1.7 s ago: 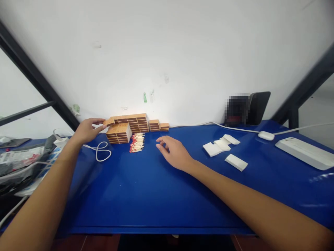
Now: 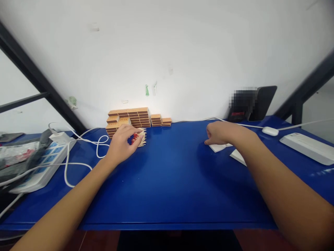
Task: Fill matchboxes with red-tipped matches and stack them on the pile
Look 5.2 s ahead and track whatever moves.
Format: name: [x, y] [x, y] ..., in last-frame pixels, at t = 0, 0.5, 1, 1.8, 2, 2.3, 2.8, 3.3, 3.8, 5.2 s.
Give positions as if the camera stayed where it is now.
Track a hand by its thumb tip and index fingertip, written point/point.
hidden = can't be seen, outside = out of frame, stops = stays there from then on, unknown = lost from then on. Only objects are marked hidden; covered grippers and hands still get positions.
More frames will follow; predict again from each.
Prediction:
white matchbox tray: [214, 146] [148, 140] [133, 129] [140, 137] [145, 139] [145, 139] [137, 130] [136, 130] [138, 132] [136, 129]
small bunch of red-tipped matches: hidden hidden hidden hidden hidden hidden [149, 143] [154, 149] [155, 150] hidden
left hand: [142, 135]/[144, 133] [152, 146]/[151, 140] [134, 133]/[133, 127] [143, 141]/[143, 134] [146, 144]/[146, 135] [147, 145]/[147, 135] [137, 135]/[136, 128] [138, 135]/[136, 130] [139, 136]/[137, 132] [138, 133]/[136, 126]
right hand: [204, 142]/[210, 140] [153, 143]/[157, 140] [146, 142]/[146, 141] [155, 136]/[157, 140] [155, 136]/[156, 139] [153, 140]/[153, 142] [154, 141]/[149, 141] [157, 146]/[157, 149] [158, 148]/[160, 150] [147, 147]/[147, 149]

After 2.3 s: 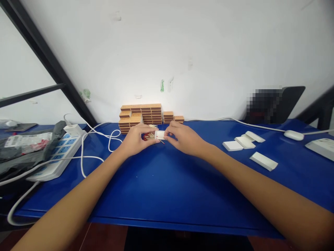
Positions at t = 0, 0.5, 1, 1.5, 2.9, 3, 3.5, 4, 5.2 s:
white matchbox tray: [160, 135] [150, 125] [150, 126] [152, 127] [151, 124] stops
small bunch of red-tipped matches: hidden [161, 140] [166, 146] [167, 147] hidden hidden hidden hidden hidden
left hand: [160, 142]/[160, 131] [150, 130]/[148, 123] [151, 131]/[149, 126] [152, 132]/[150, 128] [152, 129]/[149, 122] [153, 130]/[150, 123] [154, 131]/[150, 126] [154, 131]/[150, 127] [151, 129]/[148, 125]
right hand: [167, 137]/[166, 139] [166, 138]/[160, 137] [169, 143]/[170, 146] [170, 145]/[172, 148] [159, 144]/[159, 145] [160, 144]/[160, 146] [156, 148]/[156, 149] [156, 148]/[155, 148] [159, 144]/[159, 146]

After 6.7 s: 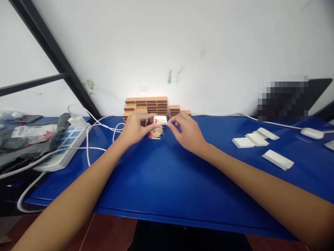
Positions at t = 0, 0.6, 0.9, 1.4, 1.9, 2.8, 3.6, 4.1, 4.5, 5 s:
right hand: [170, 124]/[169, 126] [161, 139]/[162, 141] [162, 139]/[163, 141] [158, 141]/[154, 139] [156, 148]/[150, 149] [160, 140]/[161, 143] [167, 128]/[165, 130] [163, 138]/[164, 140] [159, 140]/[161, 141] [169, 126]/[169, 128]

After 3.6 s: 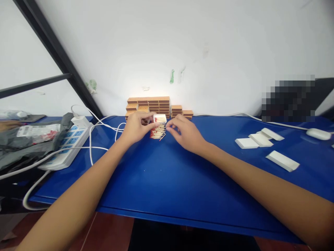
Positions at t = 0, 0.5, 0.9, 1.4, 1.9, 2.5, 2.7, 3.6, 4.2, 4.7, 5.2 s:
white matchbox tray: [160, 119] [159, 118] [159, 118] [165, 126] [160, 119] [159, 118] [159, 118] [165, 126] [159, 119] stops
left hand: [162, 124]/[158, 121] [159, 123]/[157, 115] [159, 123]/[157, 115] [165, 131]/[165, 124] [161, 124]/[158, 117] [161, 123]/[157, 116] [161, 123]/[158, 117] [164, 132]/[165, 122] [161, 123]/[158, 115] [162, 124]/[158, 117] [162, 124]/[158, 119]
right hand: [169, 128]/[167, 130] [165, 138]/[166, 140] [161, 140]/[163, 141] [171, 126]/[171, 128] [168, 134]/[171, 135] [166, 135]/[166, 137] [164, 136]/[165, 138] [173, 125]/[173, 127] [167, 134]/[168, 135] [170, 131]/[170, 134] [166, 133]/[166, 133]

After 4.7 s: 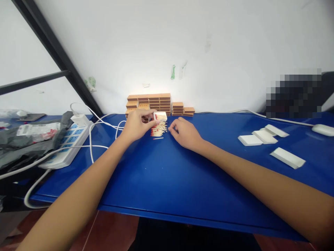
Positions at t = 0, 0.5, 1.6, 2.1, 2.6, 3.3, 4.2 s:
white matchbox tray: [160, 116] [161, 116] [162, 118] [161, 116] [158, 116] [168, 124] [162, 114]
left hand: [162, 121]/[159, 115] [163, 121]/[159, 116] [164, 122]/[160, 117] [162, 121]/[159, 114] [162, 120]/[157, 115] [168, 130]/[168, 120] [162, 119]/[159, 112]
right hand: [170, 128]/[171, 131] [167, 130]/[166, 130] [171, 122]/[171, 124] [165, 130]/[167, 131] [170, 128]/[171, 131] [174, 123]/[172, 124] [162, 139]/[159, 139]

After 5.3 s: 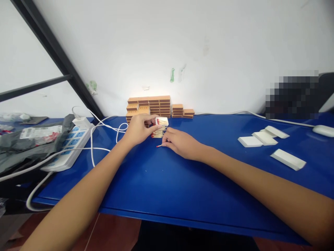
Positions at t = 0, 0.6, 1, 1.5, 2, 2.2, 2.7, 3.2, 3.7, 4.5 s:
white matchbox tray: [162, 121] [169, 126] [161, 119] [161, 119] [161, 120] [161, 120] [167, 127] [161, 120] [162, 124] [169, 129]
left hand: [163, 126]/[160, 122] [169, 132]/[168, 123] [162, 123]/[158, 117] [161, 124]/[159, 120] [161, 124]/[159, 120] [160, 125]/[159, 119] [167, 133]/[167, 124] [163, 124]/[159, 121] [163, 129]/[162, 125] [168, 134]/[168, 128]
right hand: [163, 143]/[165, 146] [173, 124]/[173, 125] [163, 136]/[162, 137] [163, 140]/[164, 142] [162, 142]/[163, 143] [163, 142]/[164, 144] [172, 126]/[172, 128] [162, 140]/[162, 141] [169, 129]/[170, 131] [170, 125]/[170, 127]

